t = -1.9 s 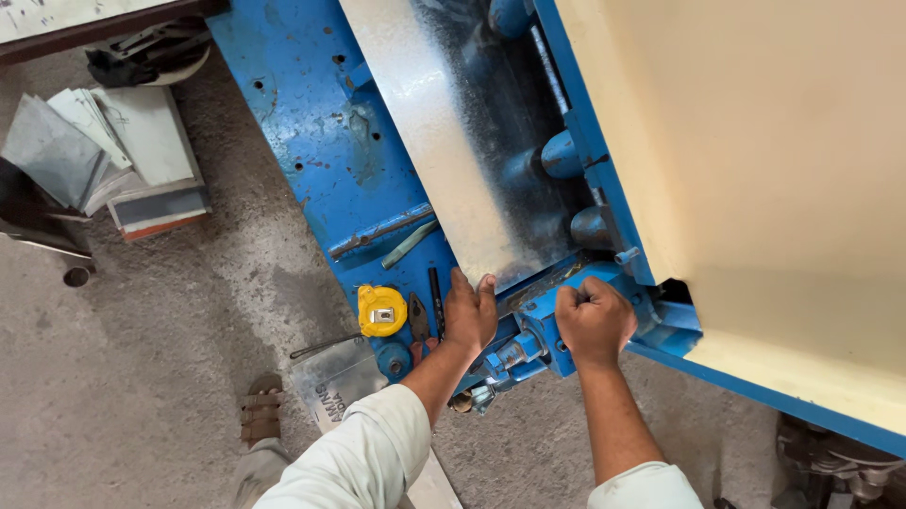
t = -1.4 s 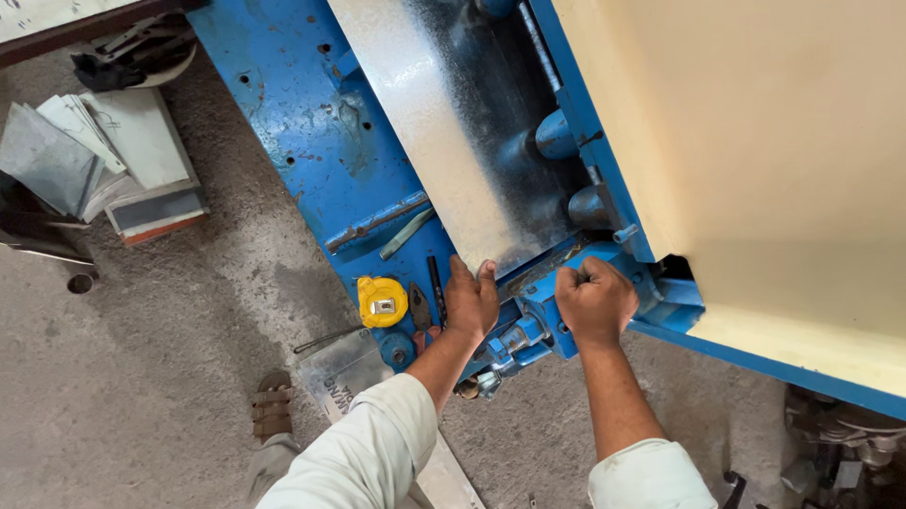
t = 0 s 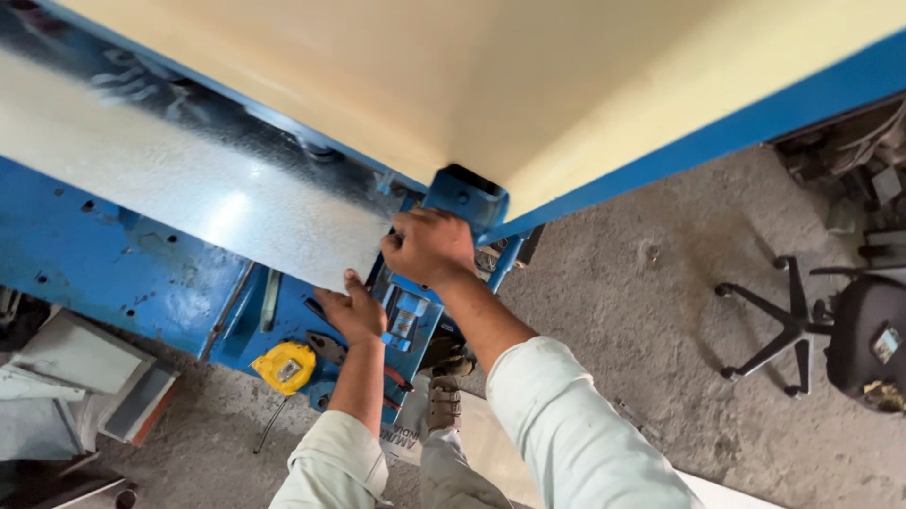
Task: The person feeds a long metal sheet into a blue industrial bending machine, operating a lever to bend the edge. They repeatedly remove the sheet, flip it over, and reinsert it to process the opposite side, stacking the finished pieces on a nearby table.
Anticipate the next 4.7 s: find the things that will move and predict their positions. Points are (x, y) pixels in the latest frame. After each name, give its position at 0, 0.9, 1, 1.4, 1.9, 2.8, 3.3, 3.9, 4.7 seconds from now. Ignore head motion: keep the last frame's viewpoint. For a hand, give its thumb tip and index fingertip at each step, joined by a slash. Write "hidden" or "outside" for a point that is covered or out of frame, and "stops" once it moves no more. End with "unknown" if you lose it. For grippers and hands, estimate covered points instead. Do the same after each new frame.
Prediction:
long galvanized metal sheet: (191, 177) (205, 170) (201, 169) (187, 161) (120, 153) (106, 313) (20, 272) outside outside
left hand: (348, 273)/(326, 271) (350, 271)/(330, 266) (350, 271)/(329, 268) (345, 270)/(326, 268) (338, 279)/(324, 269) (241, 429)/(251, 426) (210, 441)/(226, 427) outside outside
right hand: (395, 234)/(404, 238) (399, 236)/(407, 241) (399, 235)/(406, 239) (396, 236)/(405, 242) (398, 233)/(414, 243) (414, 219)/(429, 227) (376, 380)/(382, 374) (369, 501)/(357, 476) outside

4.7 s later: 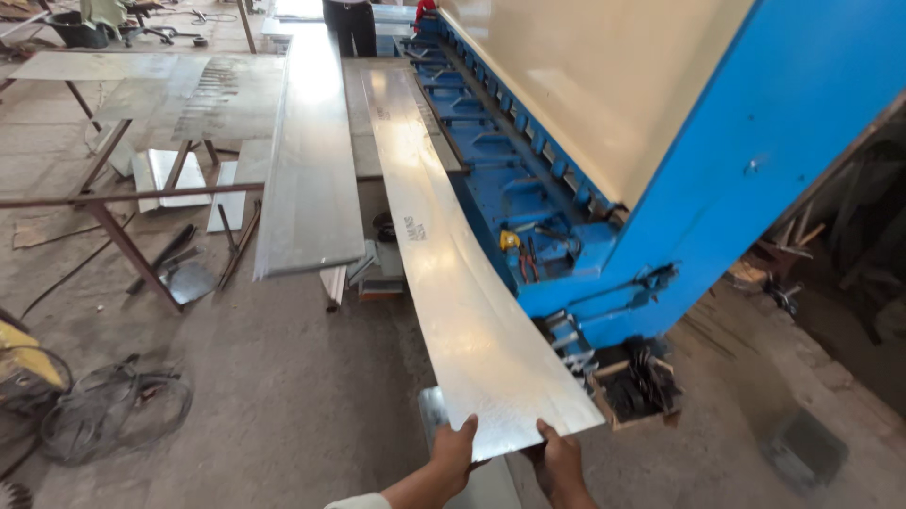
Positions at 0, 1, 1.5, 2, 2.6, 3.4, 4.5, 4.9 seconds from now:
long galvanized metal sheet: (442, 247) outside outside outside outside (474, 432) stops
left hand: (473, 419)/(476, 425) outside outside outside unknown
right hand: (542, 420)/(537, 415) outside outside unknown

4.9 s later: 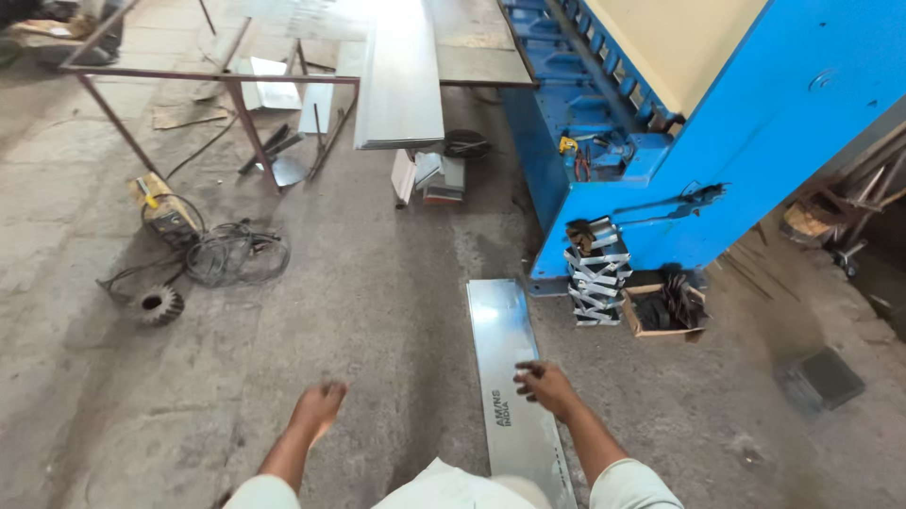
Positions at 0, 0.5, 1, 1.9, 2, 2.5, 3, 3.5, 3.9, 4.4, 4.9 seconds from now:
long galvanized metal sheet: (401, 71) (401, 71) (401, 71) (387, 56) (386, 58) (420, 49) (482, 57) (508, 58) (540, 78) stops
left hand: (345, 383)/(335, 381) (371, 211)/(372, 219) (359, 159)/(356, 165) (363, 173)/(350, 183) (362, 174)/(347, 183) (384, 150)/(381, 161) (450, 146)/(445, 156) (504, 142)/(500, 152) (540, 157)/(541, 164) (541, 148)/(539, 158) (539, 147)/(535, 158)
right hand: (520, 379)/(516, 370) (494, 224)/(492, 224) (455, 142)/(452, 147) (421, 167)/(423, 180) (421, 169)/(425, 181) (454, 156)/(456, 170) (531, 143)/(528, 151) (566, 141)/(568, 147) (572, 140)/(573, 145) (575, 133)/(576, 137) (575, 132)/(576, 136)

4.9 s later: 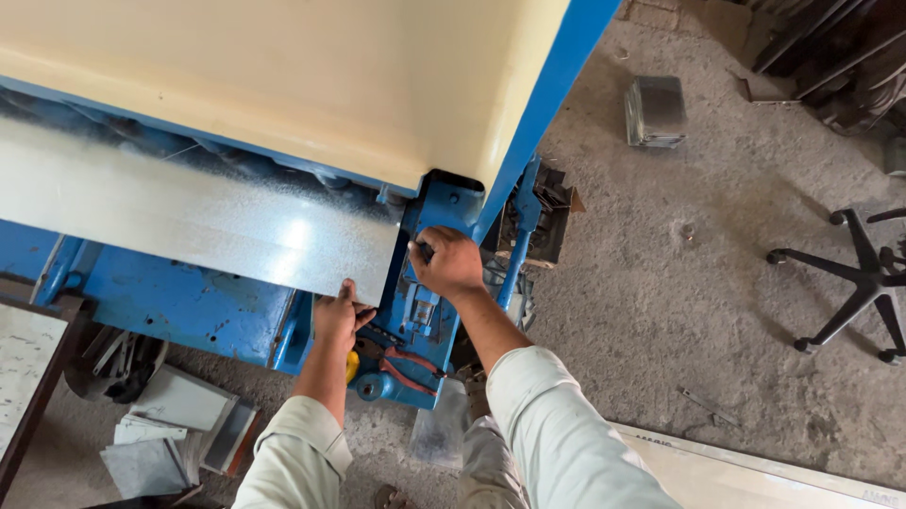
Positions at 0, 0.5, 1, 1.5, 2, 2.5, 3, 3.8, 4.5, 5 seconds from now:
long galvanized metal sheet: (198, 205) (199, 200) (187, 206) (189, 212) (186, 206) (133, 197) (166, 186) (179, 195) (179, 201) (183, 204)
left hand: (348, 279)/(357, 288) (353, 267)/(363, 274) (351, 287)/(359, 296) (349, 290)/(357, 299) (344, 298)/(354, 310) (358, 298)/(366, 313) (348, 297)/(354, 308) (367, 299)/(368, 297) (370, 304)/(373, 304) (369, 302)/(375, 310)

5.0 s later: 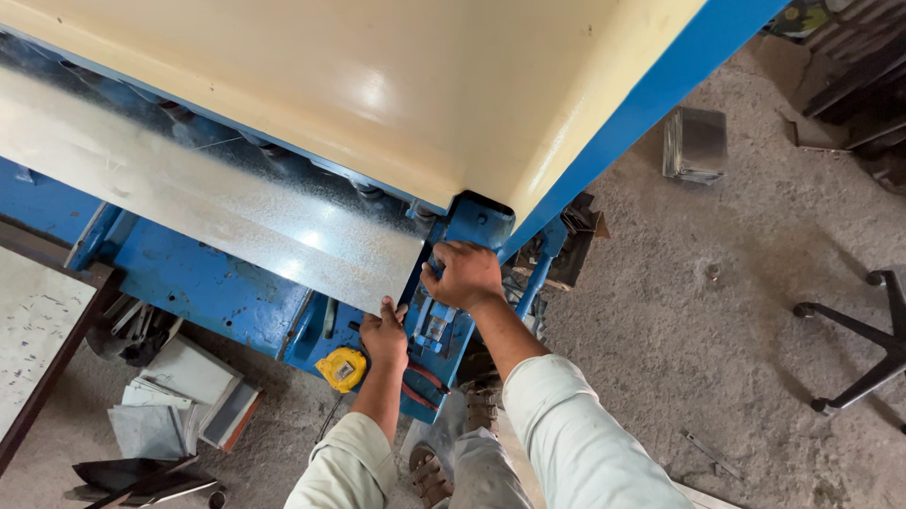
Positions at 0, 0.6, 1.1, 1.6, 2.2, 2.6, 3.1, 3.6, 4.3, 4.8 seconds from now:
long galvanized metal sheet: (219, 191) (225, 194) (233, 198) (237, 195) (244, 193) (246, 193) (247, 200) stops

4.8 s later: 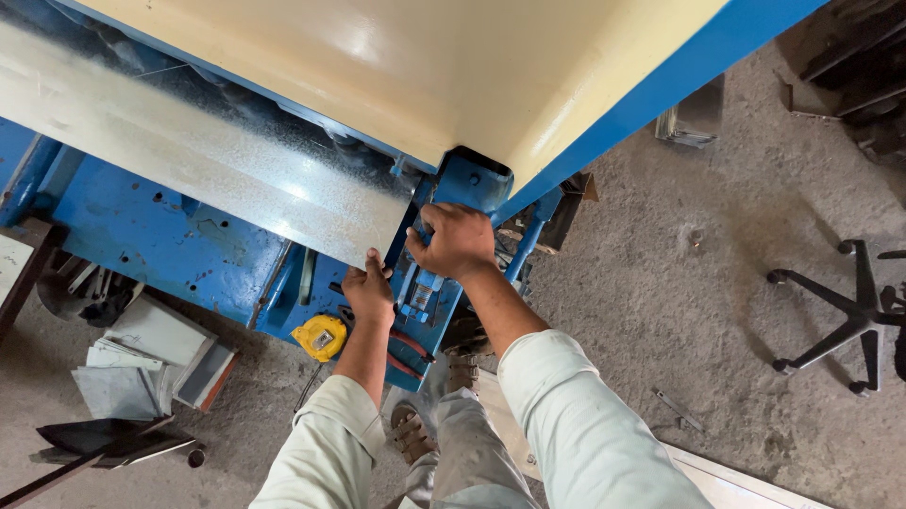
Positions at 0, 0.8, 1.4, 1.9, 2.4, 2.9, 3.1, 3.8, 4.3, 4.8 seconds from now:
long galvanized metal sheet: (210, 144) (237, 160) (263, 176) (261, 178) (262, 173) (259, 173) (256, 172) (247, 176) (234, 168) (158, 241)
left hand: (371, 249)/(380, 264) (388, 251)/(397, 266) (390, 251)/(397, 256) (391, 251)/(398, 256) (392, 250)/(400, 252) (394, 251)/(399, 253) (394, 249)/(399, 251) (392, 251)/(396, 255) (391, 251)/(391, 249) (321, 351)/(327, 338)
right hand: (412, 231)/(434, 234) (422, 230)/(440, 226) (435, 225)/(456, 231) (438, 220)/(458, 229) (439, 219)/(459, 228) (440, 219)/(457, 226) (440, 220)/(458, 228) (434, 222)/(453, 229) (427, 231)/(444, 236) (420, 217)/(434, 216)

